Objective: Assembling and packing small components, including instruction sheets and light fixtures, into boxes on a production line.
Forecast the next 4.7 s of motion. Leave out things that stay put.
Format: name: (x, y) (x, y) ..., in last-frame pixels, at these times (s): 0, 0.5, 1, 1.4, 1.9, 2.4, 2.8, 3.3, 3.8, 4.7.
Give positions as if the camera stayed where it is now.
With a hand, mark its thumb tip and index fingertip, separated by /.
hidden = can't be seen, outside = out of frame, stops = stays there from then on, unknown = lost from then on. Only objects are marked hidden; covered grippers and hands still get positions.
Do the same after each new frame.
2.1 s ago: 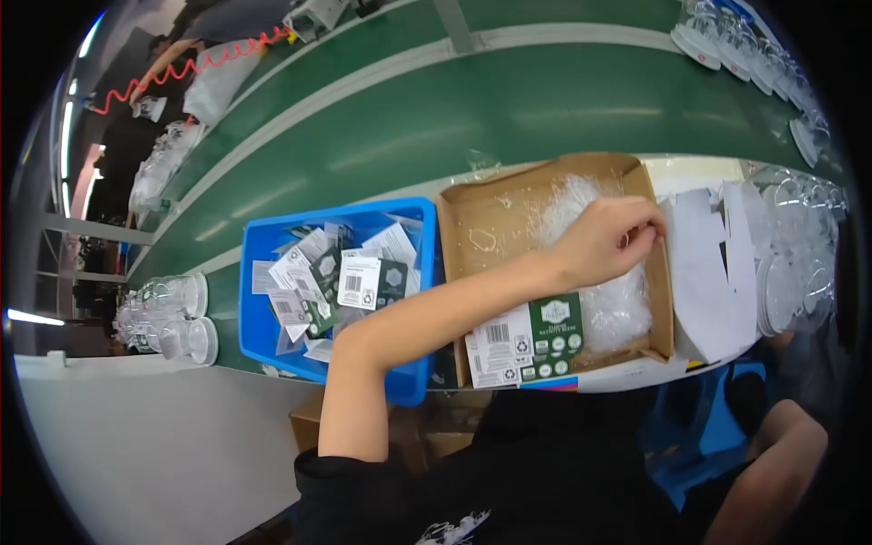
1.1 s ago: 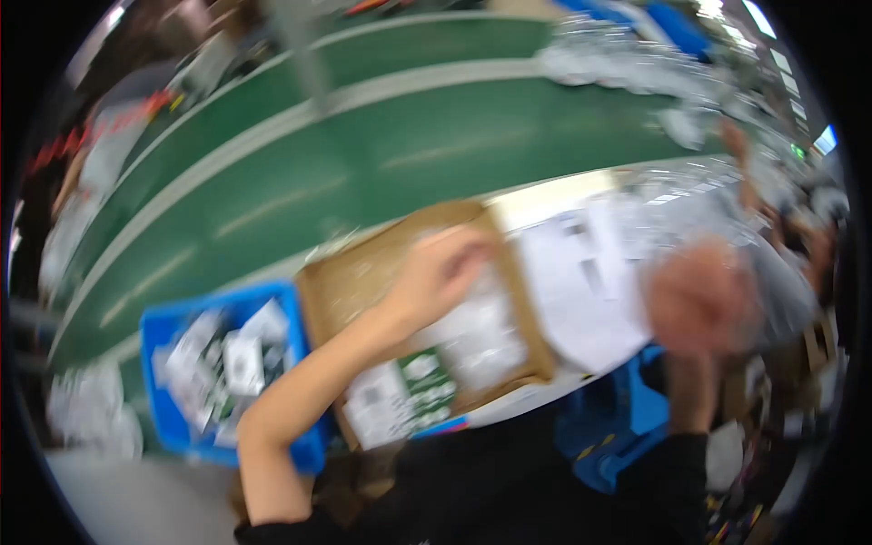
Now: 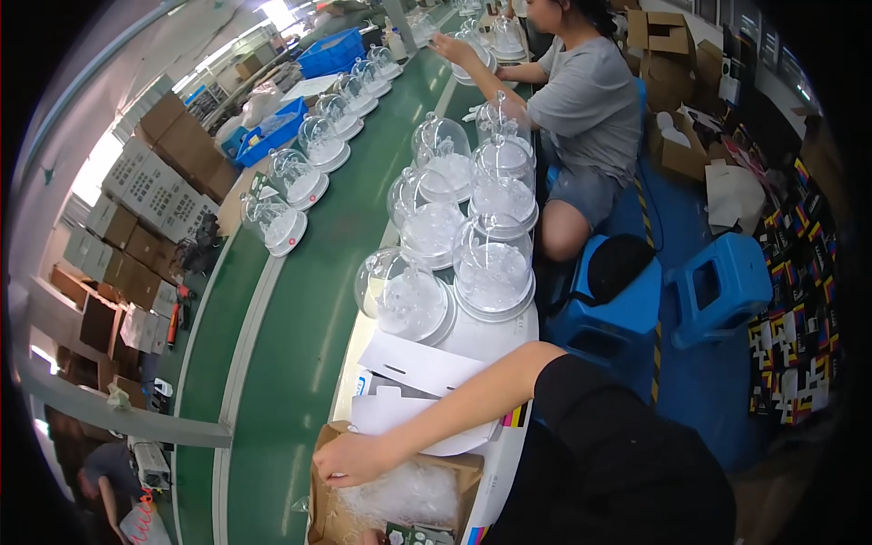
green and white folding hang tag: (413, 538) (391, 542) (279, 455) (293, 444) (283, 431) (304, 450) (300, 441) (314, 455) (319, 456) (329, 457)
left hand: outside/(385, 541) outside (262, 446)/(263, 424) (278, 446)/(272, 430) (286, 449)/(257, 429) (297, 447)/(293, 441) (299, 447)/(296, 443) (305, 446)/(295, 437) (294, 454)/(308, 458) (335, 443)/(338, 447)
right hand: (334, 485)/(340, 479) (324, 482)/(325, 479) (315, 466)/(318, 466) (318, 464)/(325, 469) (322, 461)/(326, 464) (310, 444)/(317, 441) (312, 444)/(320, 441) (315, 449)/(324, 448) (306, 426)/(306, 431) (318, 415)/(314, 420)

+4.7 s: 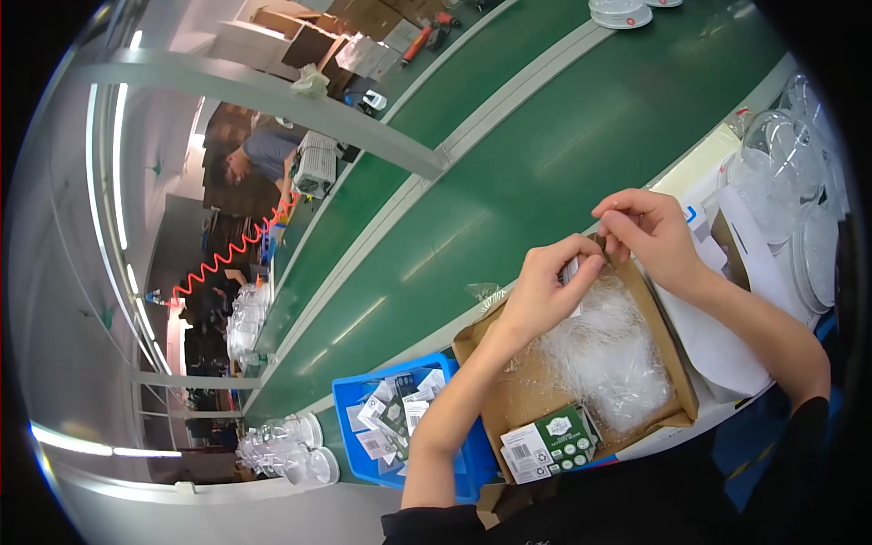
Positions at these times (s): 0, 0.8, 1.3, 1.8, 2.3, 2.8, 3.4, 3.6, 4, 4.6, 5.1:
green and white folding hang tag: (572, 270) (552, 258) (562, 278) (572, 298) (560, 295) (567, 295) (563, 291) (563, 291) (560, 292) (569, 294) (572, 298)
thin clear plastic loop fastener: (594, 228) (596, 223) (584, 248) (585, 258) (576, 266) (580, 272) stops
left hand: (598, 262)/(594, 267) (573, 239)/(574, 251) (572, 233)/(576, 247) (570, 231)/(580, 244) (555, 220)/(576, 242) (559, 222)/(577, 241) (556, 219)/(577, 239) (555, 217)/(576, 238) (554, 216)/(575, 238) (561, 219)/(581, 242) (568, 222)/(590, 245)
right hand: (608, 216)/(598, 218) (607, 214)/(598, 214) (595, 249)/(590, 247) (595, 259)/(592, 253) (591, 271)/(589, 264) (593, 272)/(593, 268) stops

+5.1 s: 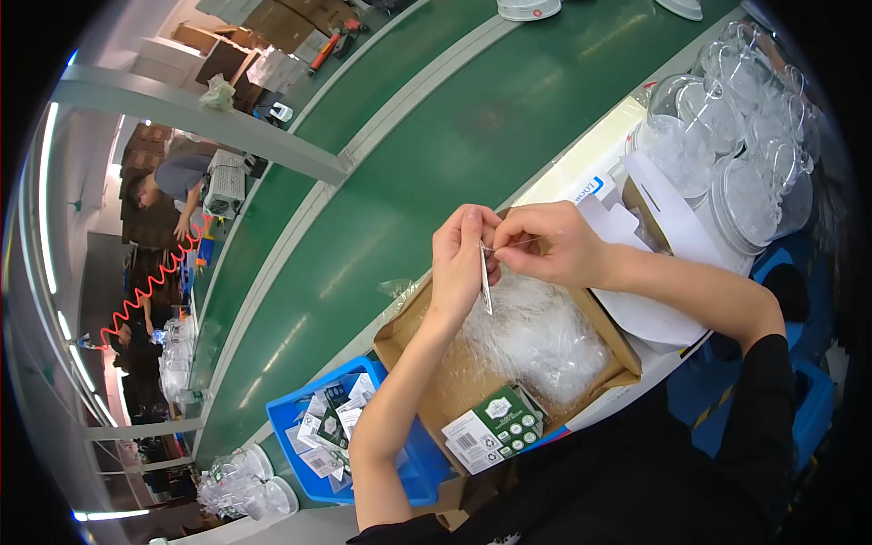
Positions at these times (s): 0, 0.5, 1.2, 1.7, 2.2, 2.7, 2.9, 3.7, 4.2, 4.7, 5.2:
green and white folding hang tag: (486, 279) (473, 281) (472, 278) (474, 279) (485, 280) (486, 278) (484, 274) (475, 259) (474, 231) (468, 237) (473, 242)
left hand: (471, 205)/(497, 225) (459, 201)/(497, 223) (456, 200)/(494, 223) (455, 203)/(492, 223) (466, 209)/(489, 226) (476, 208)/(484, 216) (476, 211)/(482, 217) (457, 203)/(471, 215) (480, 230)/(471, 206) (477, 220)/(469, 211) (480, 226)/(473, 216)
right hand: (506, 251)/(505, 246) (508, 253)/(510, 251) (507, 254)/(509, 252) (507, 255)/(509, 251) (507, 266)/(510, 259) (509, 265)/(511, 256) (502, 265)/(500, 254) (493, 258)/(495, 255) (502, 192)/(499, 194) (497, 219)/(496, 217) (496, 227)/(498, 226)

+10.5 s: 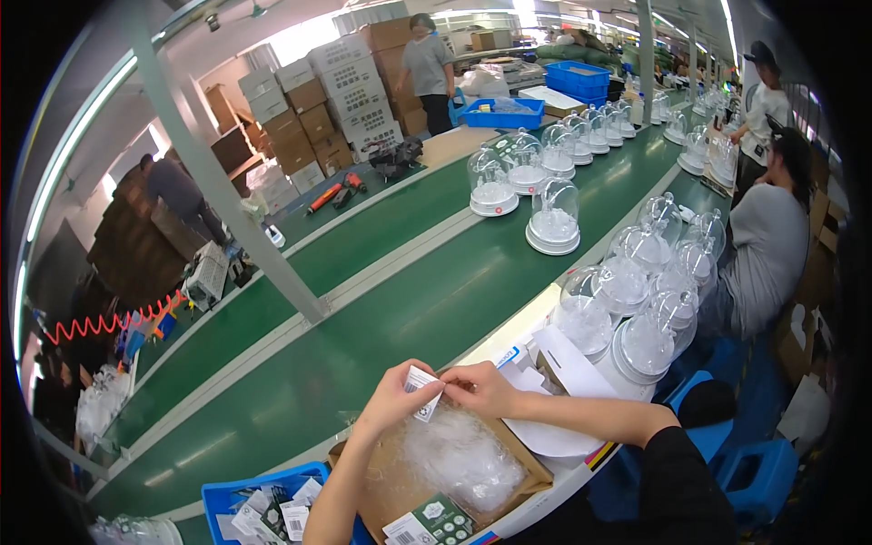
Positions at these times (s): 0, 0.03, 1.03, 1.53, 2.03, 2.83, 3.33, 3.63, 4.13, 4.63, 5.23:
green and white folding hang tag: (424, 392) (422, 392) (428, 389) (425, 382) (432, 382) (432, 388) (422, 387) (420, 391) (414, 370) (434, 385) (412, 353)
left hand: (441, 384)/(431, 379) (440, 385)/(429, 380) (442, 382)/(433, 373) (439, 371)/(433, 368) (446, 374)/(437, 369) (448, 379)/(441, 373) (440, 379)/(431, 371) (434, 380)/(429, 373) (411, 383)/(407, 379) (413, 375)/(412, 380) (420, 377)/(419, 373)

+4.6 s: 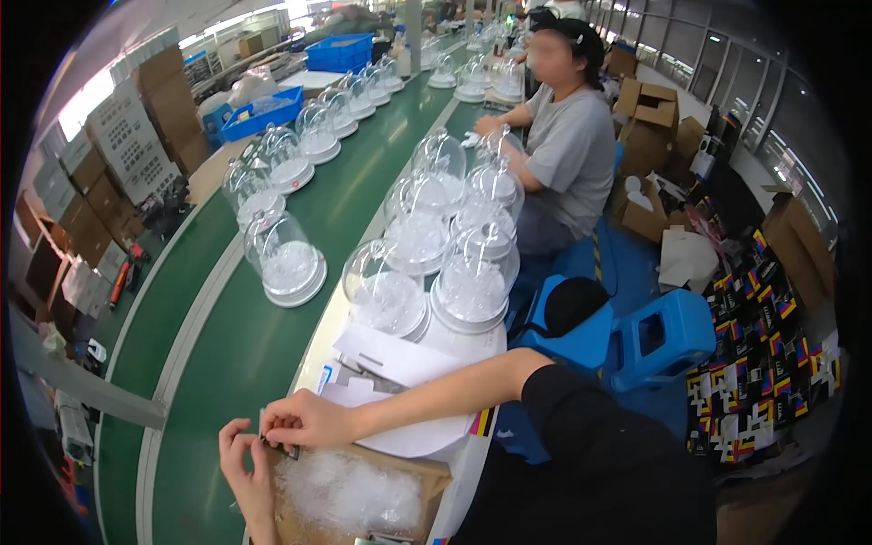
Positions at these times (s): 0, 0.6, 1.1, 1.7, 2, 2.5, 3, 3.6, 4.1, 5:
green and white folding hang tag: (279, 444) (241, 423) (275, 424) (270, 450) (269, 452) (275, 452) (280, 435) (296, 450) (293, 441) (292, 448)
thin clear plastic loop fastener: hidden hidden hidden (268, 448) (270, 447) (279, 454) (270, 431) stops
left hand: (257, 444)/(259, 448) (266, 440)/(264, 436) (270, 442)/(267, 443) (247, 445)/(260, 454) (245, 445)/(259, 455) (247, 435)/(258, 446) (263, 435)/(263, 430) stops
right hand: (272, 438)/(275, 438) (280, 439)/(274, 438) (296, 455)/(281, 454) (291, 438)/(283, 443) (288, 441)/(281, 445) (287, 441)/(288, 444) (278, 422)/(271, 425) (278, 425)/(271, 423) (280, 420)/(270, 422) (283, 428)/(271, 431)

